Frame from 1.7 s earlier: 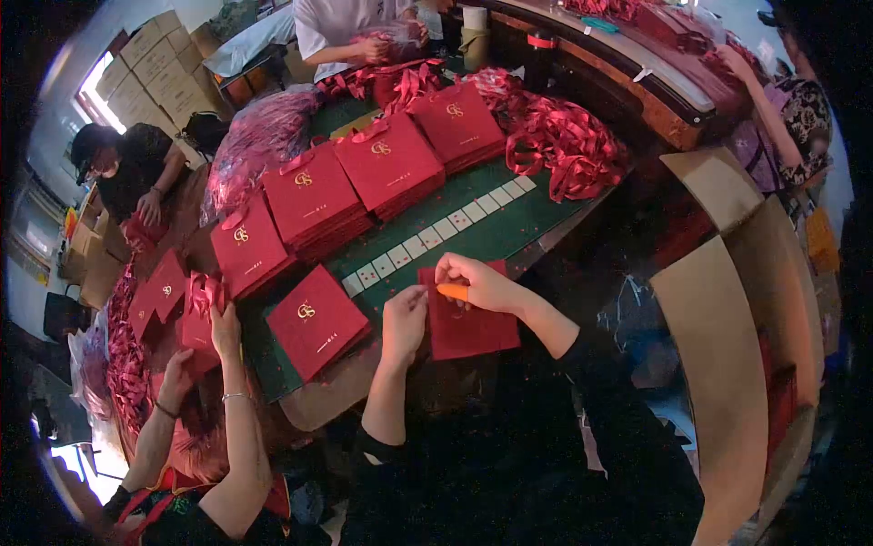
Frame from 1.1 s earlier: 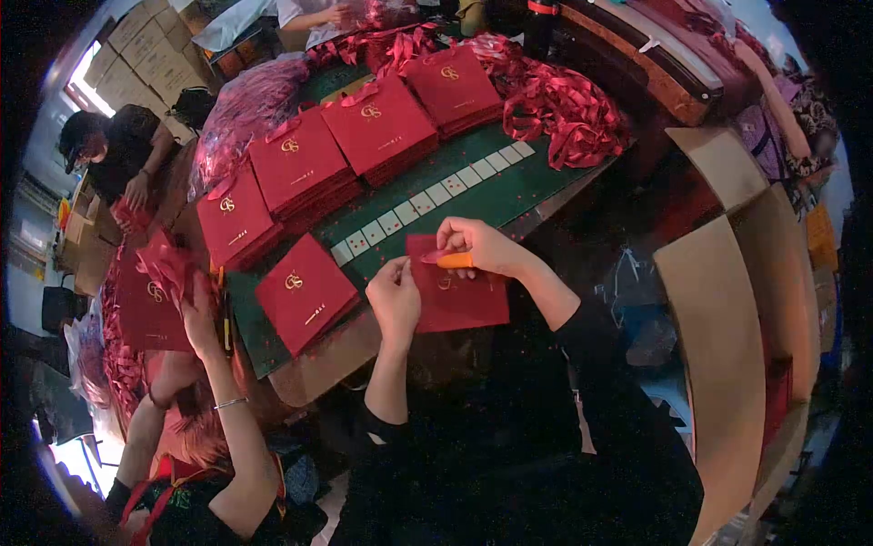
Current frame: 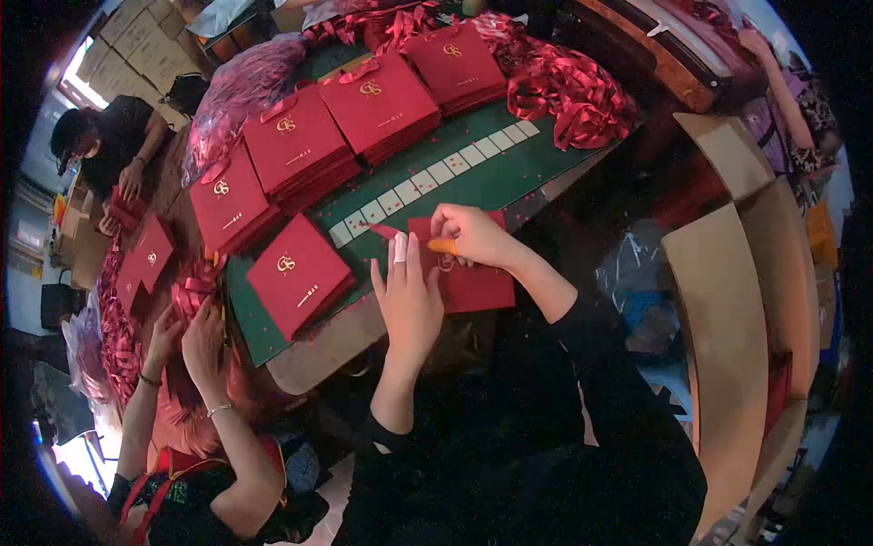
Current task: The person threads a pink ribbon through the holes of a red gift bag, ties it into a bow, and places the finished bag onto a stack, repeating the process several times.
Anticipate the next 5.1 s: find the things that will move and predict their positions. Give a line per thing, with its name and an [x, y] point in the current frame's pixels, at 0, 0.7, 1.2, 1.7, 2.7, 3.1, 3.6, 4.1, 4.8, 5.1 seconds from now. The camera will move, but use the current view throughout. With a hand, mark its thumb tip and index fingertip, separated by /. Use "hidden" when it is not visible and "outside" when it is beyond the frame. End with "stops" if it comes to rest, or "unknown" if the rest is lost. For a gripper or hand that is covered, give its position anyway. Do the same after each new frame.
red gift bag: [464, 273] [461, 261] [455, 263] [434, 241] [436, 237] [433, 237] [434, 236] [436, 234] [454, 242] [467, 231]
pink ribbon: [416, 239] [455, 245] [444, 243] [422, 214] [428, 214] [425, 215] [426, 214] [425, 214] [439, 235] [432, 248]
left hand: [428, 271]/[412, 237] [427, 269]/[395, 239] [411, 293]/[408, 272] [391, 267]/[386, 249] [395, 271]/[395, 259] [396, 272]/[396, 260] [399, 272]/[400, 261] [404, 271]/[403, 259] [435, 292]/[436, 284] [407, 275]/[403, 268]
right hand: [435, 245]/[439, 235] [519, 268]/[508, 277] [461, 250]/[445, 258] [433, 241]/[426, 232] [423, 269]/[420, 262] [423, 261]/[425, 256] [423, 261]/[423, 259] [420, 267]/[418, 261] [485, 264]/[461, 236] [496, 258]/[479, 230]

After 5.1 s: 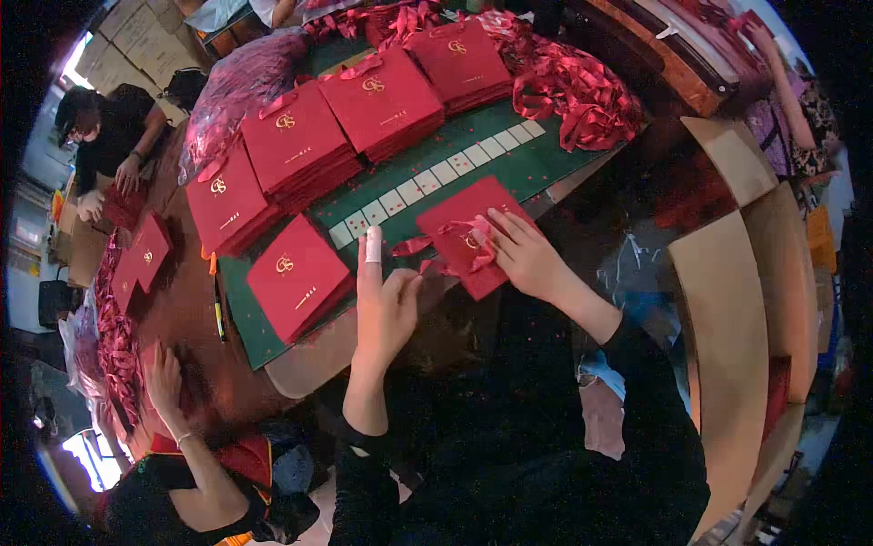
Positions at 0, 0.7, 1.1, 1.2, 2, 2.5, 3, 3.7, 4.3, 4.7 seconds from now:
red gift bag: [472, 233] [477, 233] [456, 229] [443, 232] [437, 228] [438, 257] [451, 271] stops
pink ribbon: [436, 251] [420, 281] [367, 251] [361, 251] [342, 242] [338, 248] [342, 255] [343, 242] [348, 246] hidden
pink ribbon: hidden hidden hidden hidden outside [659, 13] [429, 223] [424, 235] hidden hidden
left hand: [410, 279]/[407, 272] [385, 314]/[385, 304] [326, 288]/[323, 275] [325, 280]/[324, 254] [415, 241]/[378, 210] [405, 246]/[385, 234] [400, 241]/[393, 241] [401, 241]/[403, 231] [405, 244]/[407, 231] [407, 249]/[411, 239]
right hand: [501, 261]/[484, 233] [513, 247]/[491, 222] [457, 193]/[454, 166] [473, 160]/[473, 151] outside [683, 6]/outside [434, 220]/[422, 209] [430, 237]/[434, 234] [425, 240]/[430, 238] [424, 244]/[425, 243]

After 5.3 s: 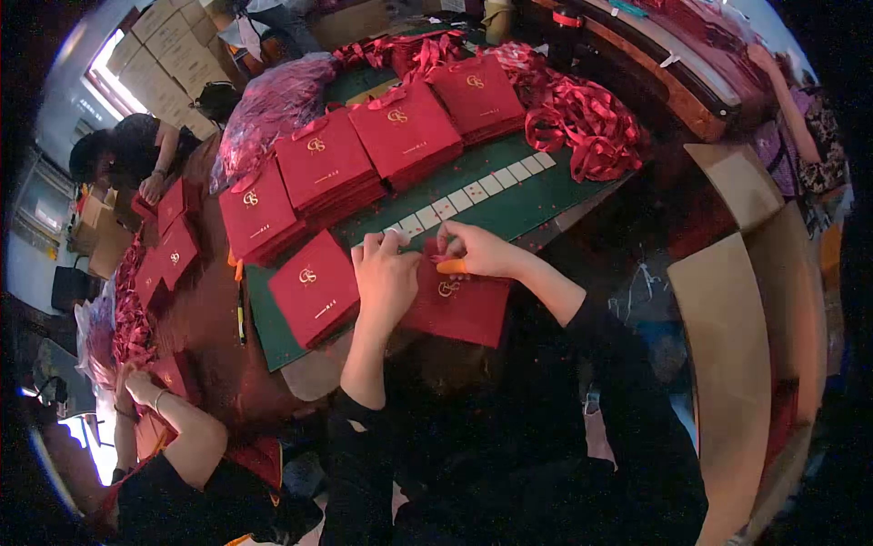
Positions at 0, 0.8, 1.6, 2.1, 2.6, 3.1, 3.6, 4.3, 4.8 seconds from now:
red gift bag: [458, 298] [468, 299] [464, 277] [458, 283] [456, 282] [458, 282] [465, 279] stops
pink ribbon: hidden [376, 270] [368, 266] [379, 268] [381, 271] [383, 271] [390, 276] [388, 278] [405, 290]
pink ribbon: [436, 251] [403, 253] [456, 282] [449, 247] [450, 251] [447, 260] [446, 268] [438, 269] [458, 262]
left hand: [413, 262]/[416, 261] [435, 285]/[413, 252] [432, 274]/[408, 257] [407, 290]/[400, 276] [403, 300]/[404, 290] [406, 301]/[407, 291] [419, 306]/[419, 293] [424, 310]/[427, 294] [433, 315]/[434, 306]
right hand: [439, 271]/[445, 249] [440, 273]/[441, 258] [494, 327]/[486, 335] [439, 264]/[428, 267] [454, 258]/[449, 261] [434, 288]/[436, 279] [437, 306]/[440, 294] [439, 310]/[438, 294] [488, 313]/[470, 288]

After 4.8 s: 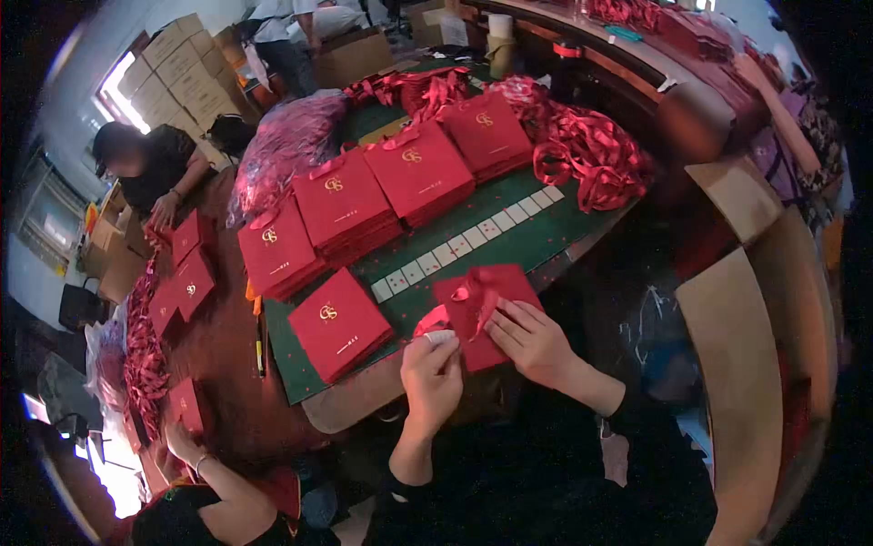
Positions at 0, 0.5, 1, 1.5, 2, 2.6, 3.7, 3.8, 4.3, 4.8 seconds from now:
red gift bag: [488, 314] [553, 168] [486, 132] stops
red gift bag: [338, 322] [338, 322] [338, 322] [339, 319] [419, 285] [449, 303] [427, 320] [427, 320] [459, 308] [456, 312]
pink ribbon: [476, 298] [540, 125] [478, 98] stops
pink ribbon: hidden hidden hidden hidden [549, 165] [554, 125] [493, 371] [497, 367] [466, 249] [481, 323]
left hand: [455, 349]/[455, 340] [431, 333]/[411, 305] [453, 339]/[450, 320] [388, 353]/[350, 316] [427, 331]/[417, 298] [481, 341]/[457, 311] [532, 391]/[530, 424] [529, 397]/[530, 424] [454, 293]/[424, 262] [438, 283]/[428, 268]
right hand: [507, 345]/[489, 322] [577, 163]/[604, 139] [495, 112]/[511, 96] [518, 102]/[527, 96] [546, 142]/[549, 147] [552, 101]/[546, 102] [479, 334]/[453, 331] [480, 331]/[448, 327] [465, 251]/[458, 254] [462, 271]/[458, 272]

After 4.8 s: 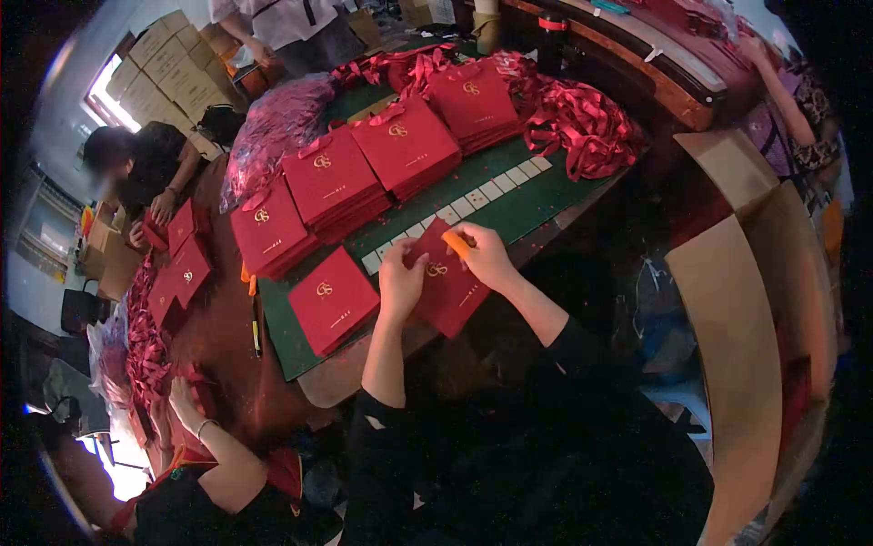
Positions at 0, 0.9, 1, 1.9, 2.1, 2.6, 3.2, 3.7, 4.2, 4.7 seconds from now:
red gift bag: [445, 280] [449, 285] [449, 285] [451, 285] [452, 286] [451, 287] [450, 283] [451, 284] [448, 285] [469, 288]
pink ribbon: [471, 291] hidden hidden hidden hidden hidden hidden hidden hidden [436, 250]
left hand: [426, 252]/[416, 238] [428, 257]/[426, 240] [424, 255]/[422, 238] [427, 254]/[424, 236] [429, 255]/[427, 239] [429, 252]/[428, 235] [427, 246]/[426, 240] [427, 247]/[426, 236] [425, 246]/[425, 234] [430, 258]/[438, 255]
right hand: [450, 239]/[446, 241] [435, 243]/[445, 248] [436, 243]/[445, 248] [434, 247]/[444, 248] [436, 245]/[444, 246] [440, 244]/[445, 244] [450, 253]/[450, 254] [441, 245]/[447, 254] [437, 243]/[442, 245] [444, 251]/[447, 245]

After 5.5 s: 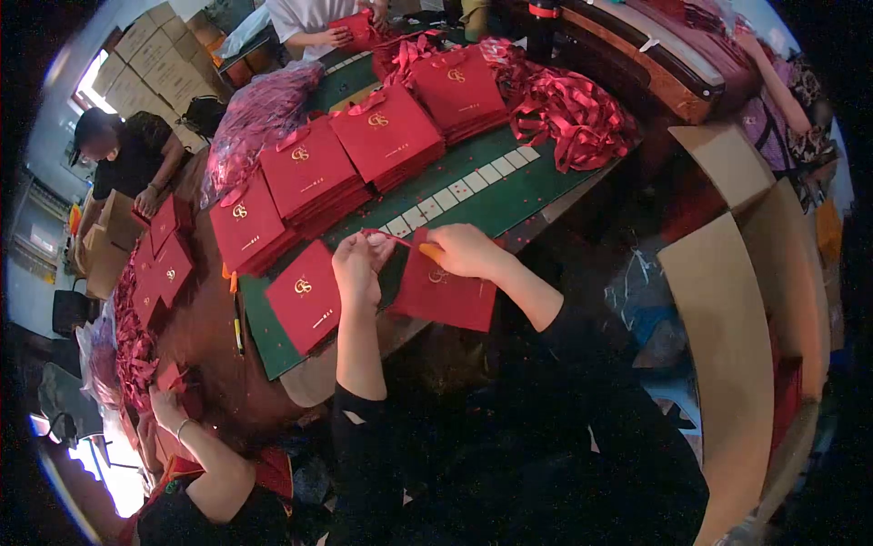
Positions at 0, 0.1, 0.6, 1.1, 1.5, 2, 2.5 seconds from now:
red gift bag: [446, 284] [447, 283] [451, 277] [457, 268] stops
pink ribbon: [393, 239] [409, 234] [444, 274] [437, 289] [440, 286] [445, 242] [439, 249]
left hand: [360, 234]/[365, 230] [376, 239]/[366, 225] [417, 274]/[407, 243] [418, 268]/[408, 234] [421, 264]/[405, 233] [400, 278]/[404, 269] [404, 290]/[407, 279]
right hand: [424, 251]/[437, 250] [423, 251]/[436, 249] [478, 307]/[479, 308] [455, 320]/[440, 337] [451, 340]/[444, 356] [440, 261]/[433, 257] [434, 286]/[434, 277]

